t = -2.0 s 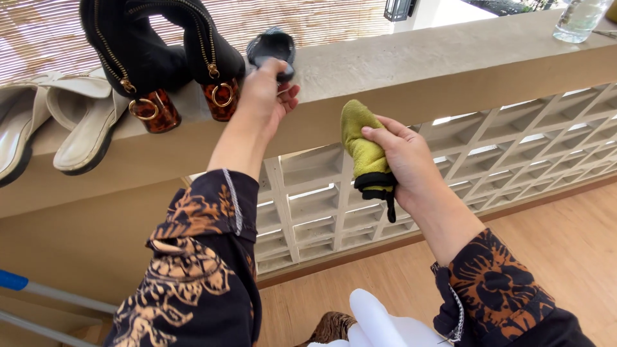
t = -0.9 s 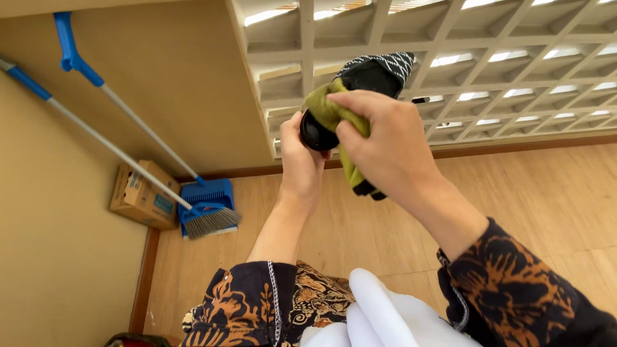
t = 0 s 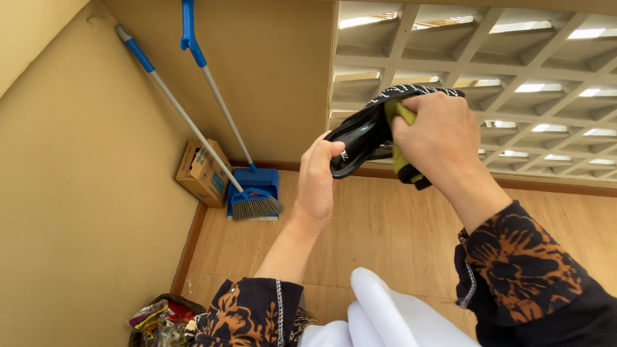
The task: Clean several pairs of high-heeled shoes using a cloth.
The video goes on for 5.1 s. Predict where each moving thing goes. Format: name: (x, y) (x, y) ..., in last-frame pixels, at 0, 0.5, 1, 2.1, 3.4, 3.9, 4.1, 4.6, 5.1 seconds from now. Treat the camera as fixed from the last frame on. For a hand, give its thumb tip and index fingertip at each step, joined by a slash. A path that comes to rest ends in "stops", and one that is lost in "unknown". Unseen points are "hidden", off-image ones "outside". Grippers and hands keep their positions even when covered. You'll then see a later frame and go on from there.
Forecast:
black rhinestone high-heeled mule: (382, 123) (361, 105) (365, 107) (422, 91) (341, 100) (342, 96) (334, 104) (326, 101) (300, 88)
yellow-green cloth with black trim: (405, 143) (364, 157) (378, 146) (406, 139) (369, 114) (358, 154) (362, 135) (367, 186) (347, 125)
left hand: (336, 142)/(346, 147) (305, 110)/(338, 130) (322, 103)/(357, 106) (337, 142)/(365, 155) (294, 117)/(346, 148) (288, 123)/(335, 150) (304, 131)/(339, 152) (314, 130)/(332, 127) (310, 121)/(317, 118)
right hand: (401, 117)/(400, 104) (357, 145)/(349, 115) (372, 125)/(372, 97) (418, 100)/(398, 105) (383, 146)/(365, 121) (360, 173)/(339, 150) (372, 166)/(354, 142) (360, 160)/(350, 159) (347, 153)/(340, 121)

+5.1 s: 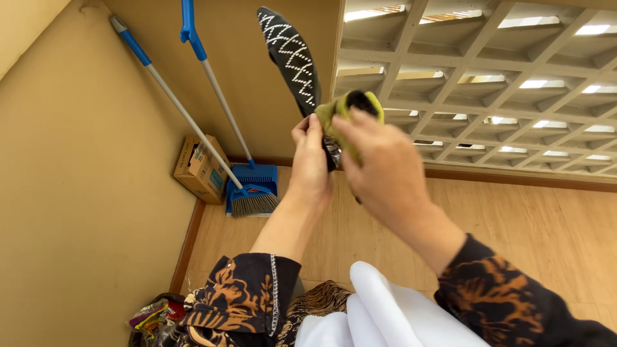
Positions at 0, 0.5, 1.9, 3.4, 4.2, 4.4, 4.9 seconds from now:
black rhinestone high-heeled mule: (301, 85) (268, 88) (201, 132) outside outside outside outside
yellow-green cloth with black trim: (347, 120) (366, 163) (290, 188) (1, 345) outside outside outside
left hand: (310, 118)/(317, 115) (262, 103)/(289, 112) (202, 173)/(220, 163) outside outside outside outside
right hand: (347, 149)/(340, 117) (374, 142)/(364, 131) (279, 168)/(271, 166) outside outside outside outside

